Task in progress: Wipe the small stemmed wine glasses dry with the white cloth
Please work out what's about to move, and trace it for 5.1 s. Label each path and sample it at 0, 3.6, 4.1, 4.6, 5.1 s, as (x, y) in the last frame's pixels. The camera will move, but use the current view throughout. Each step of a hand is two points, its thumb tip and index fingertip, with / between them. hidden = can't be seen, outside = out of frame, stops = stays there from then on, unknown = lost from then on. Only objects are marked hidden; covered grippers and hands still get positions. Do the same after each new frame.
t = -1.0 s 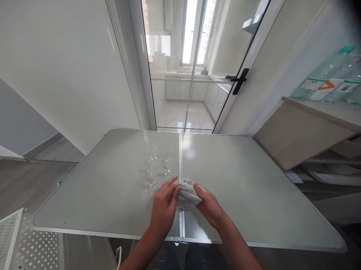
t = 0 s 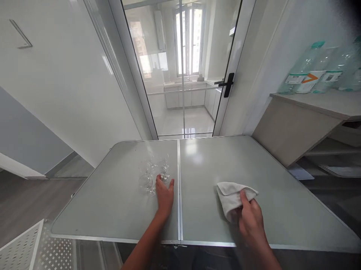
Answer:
white cloth: (232, 198) hidden (213, 174) (194, 166) (195, 169)
small stemmed wine glass: (164, 173) (164, 173) (168, 172) (189, 169) (192, 173)
left hand: (172, 179)/(161, 174) (172, 186)/(161, 179) (174, 169)/(167, 165) (190, 175)/(187, 164) (193, 181)/(192, 168)

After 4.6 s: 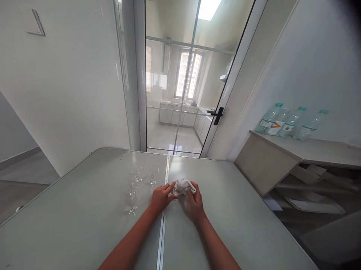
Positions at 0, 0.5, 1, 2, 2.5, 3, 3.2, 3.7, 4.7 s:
white cloth: (185, 186) (185, 189) (187, 188) (189, 189) (191, 190) (192, 185) (196, 184) (190, 182) (186, 187)
small stemmed wine glass: (178, 189) (181, 194) (183, 192) (185, 197) (187, 198) (185, 193) (181, 191) (181, 188) (175, 184)
left hand: (178, 196)/(176, 183) (180, 203)/(181, 188) (181, 200)/(182, 188) (186, 202)/(185, 192) (186, 202)/(186, 196) (181, 199)/(182, 188) (179, 195)/(180, 189) (182, 194)/(182, 201) (176, 189)/(174, 197)
right hand: (189, 189)/(187, 184) (193, 188)/(187, 183) (195, 185)/(190, 180) (200, 187)/(195, 185) (201, 187)/(197, 185) (205, 185)/(199, 180) (211, 183)/(204, 182) (186, 193)/(185, 197) (191, 193)/(185, 183)

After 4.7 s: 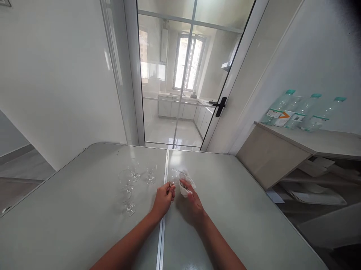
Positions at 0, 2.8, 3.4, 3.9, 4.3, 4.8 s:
white cloth: (186, 184) (189, 192) (188, 194) (179, 198) (181, 203) (179, 205)
small stemmed wine glass: (174, 180) (181, 185) (180, 184) (175, 187) stops
left hand: (175, 185)/(173, 194) (184, 194)/(185, 202) (179, 193)/(173, 198) (173, 186)/(176, 178) (167, 183)/(175, 178) (168, 183)/(176, 179)
right hand: (192, 191)/(185, 180) (183, 193)/(183, 194) (180, 195)/(181, 193) (176, 200)/(177, 203) (179, 197)/(181, 206) (179, 198)/(179, 207)

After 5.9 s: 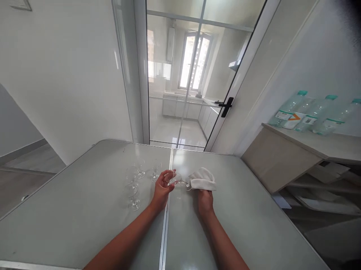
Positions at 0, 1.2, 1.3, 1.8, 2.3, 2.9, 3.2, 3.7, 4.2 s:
white cloth: (202, 179) (195, 181) (193, 182) (195, 182) (192, 183) (190, 186) (191, 188) (191, 187) (197, 201)
small stemmed wine glass: (175, 181) (180, 187) (181, 189) (182, 187) (179, 182) (180, 185) (183, 192) (180, 187) (181, 183)
left hand: (174, 185)/(170, 173) (183, 196)/(179, 180) (184, 200)/(182, 184) (184, 196)/(181, 179) (175, 187)/(174, 173) (181, 193)/(178, 176) (186, 205)/(186, 186) (180, 195)/(182, 179) (175, 189)/(177, 174)
right hand: (198, 185)/(198, 178) (191, 185)/(189, 181) (187, 190)/(187, 185) (191, 187)/(190, 185) (192, 185)/(190, 181) (190, 184)/(190, 175) (191, 184)/(187, 185) (194, 182)/(188, 183) (195, 181)/(191, 185)

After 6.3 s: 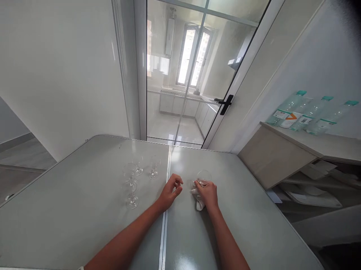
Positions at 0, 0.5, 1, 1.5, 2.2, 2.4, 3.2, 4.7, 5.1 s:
white cloth: (198, 199) (201, 196) (191, 185) (172, 181) (190, 186) (188, 185) (189, 198) (210, 180) (193, 185)
small stemmed wine glass: (202, 180) (202, 172) stops
small stemmed wine glass: (154, 168) (154, 168) (154, 168) (160, 173) (176, 178) (175, 180) (176, 182) (188, 185) (189, 188)
left hand: (182, 187)/(184, 184) (184, 186)/(185, 190) (174, 176)/(176, 184) (175, 179)/(173, 184) (184, 186)/(182, 185) (183, 187)/(184, 181) (186, 189)/(183, 188) (188, 194)/(183, 182) (189, 198)/(184, 184)
right hand: (196, 181)/(195, 185) (201, 180)/(201, 176) (191, 174)/(191, 170) (164, 164)/(164, 167) (202, 171)/(191, 168) (191, 179)/(190, 174) unknown

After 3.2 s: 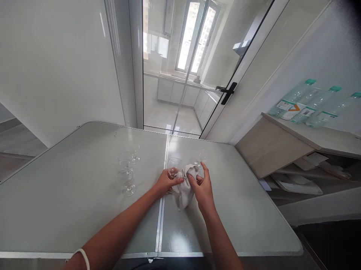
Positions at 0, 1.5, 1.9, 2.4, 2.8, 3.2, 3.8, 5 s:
white cloth: (186, 186) (208, 169) (190, 174) (192, 184) (193, 187) (196, 188) (194, 193) (196, 183)
small stemmed wine glass: (173, 171) (185, 174) (185, 177) (188, 185) (188, 185) (192, 189) (188, 191) (190, 183)
left hand: (183, 178)/(180, 176) (184, 182)/(179, 171) (186, 186)/(181, 173) (189, 197)/(188, 186) (187, 193)/(186, 179) (189, 195)/(182, 199) (188, 201)/(189, 187) (191, 194)/(187, 185)

